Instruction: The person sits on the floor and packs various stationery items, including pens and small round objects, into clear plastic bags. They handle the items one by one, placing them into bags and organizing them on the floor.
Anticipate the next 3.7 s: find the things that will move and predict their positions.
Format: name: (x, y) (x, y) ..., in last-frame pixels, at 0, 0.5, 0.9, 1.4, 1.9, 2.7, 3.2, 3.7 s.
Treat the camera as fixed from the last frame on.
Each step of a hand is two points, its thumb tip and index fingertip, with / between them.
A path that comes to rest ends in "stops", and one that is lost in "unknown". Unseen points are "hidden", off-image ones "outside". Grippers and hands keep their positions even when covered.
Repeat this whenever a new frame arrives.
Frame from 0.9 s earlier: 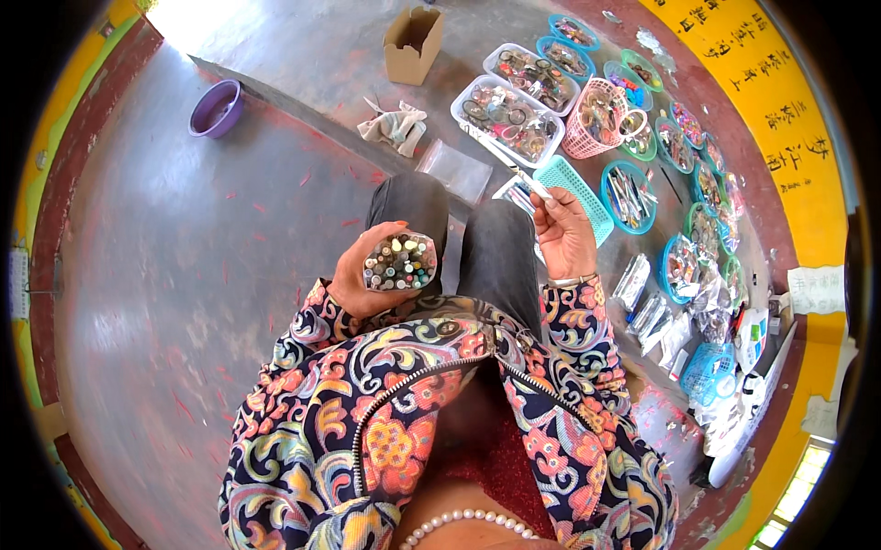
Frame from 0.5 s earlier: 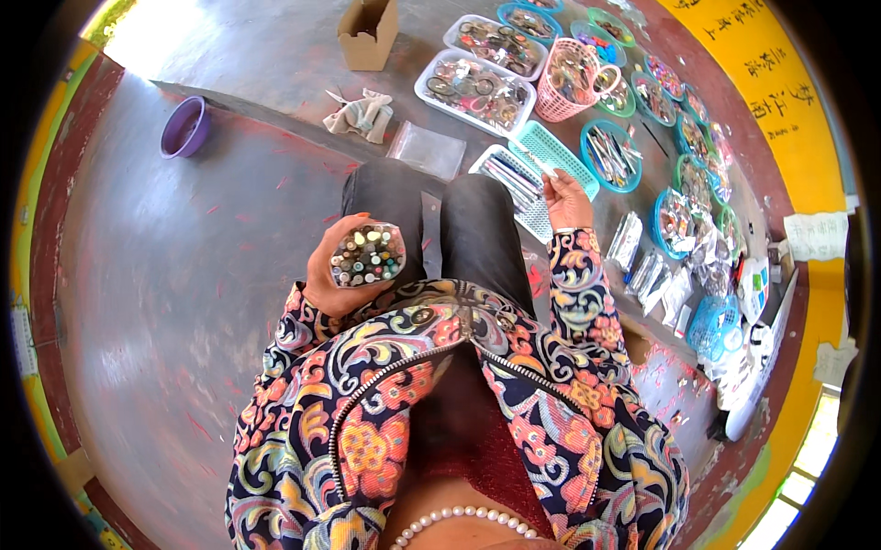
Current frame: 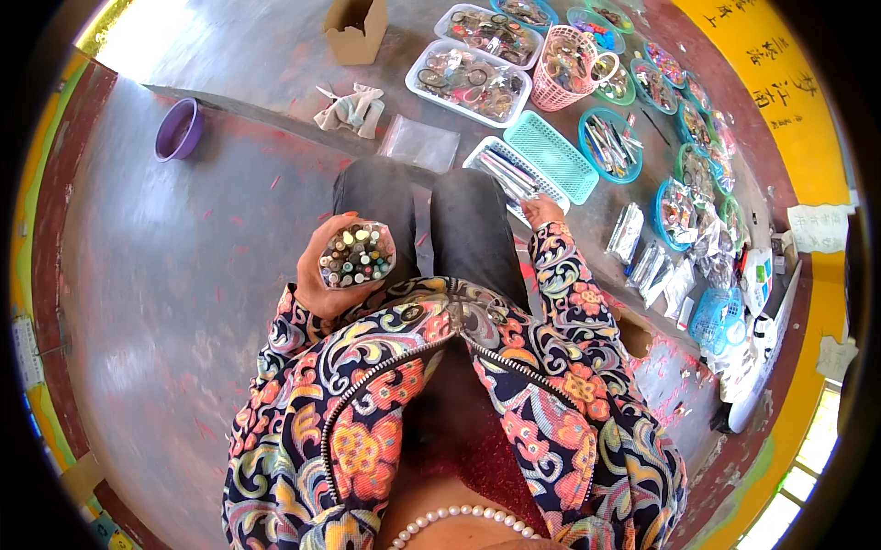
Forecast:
pale yellow pen: hidden hidden (375, 231) (437, 179) (450, 149) (523, 172) (517, 171) hidden
right hand: (536, 200)/(542, 194) (456, 176)/(450, 164) (381, 241)/(370, 223) (523, 142)/(515, 121) (524, 152)/(516, 135) (563, 190)/(561, 191) (547, 186)/(543, 187) (440, 177)/(433, 163)

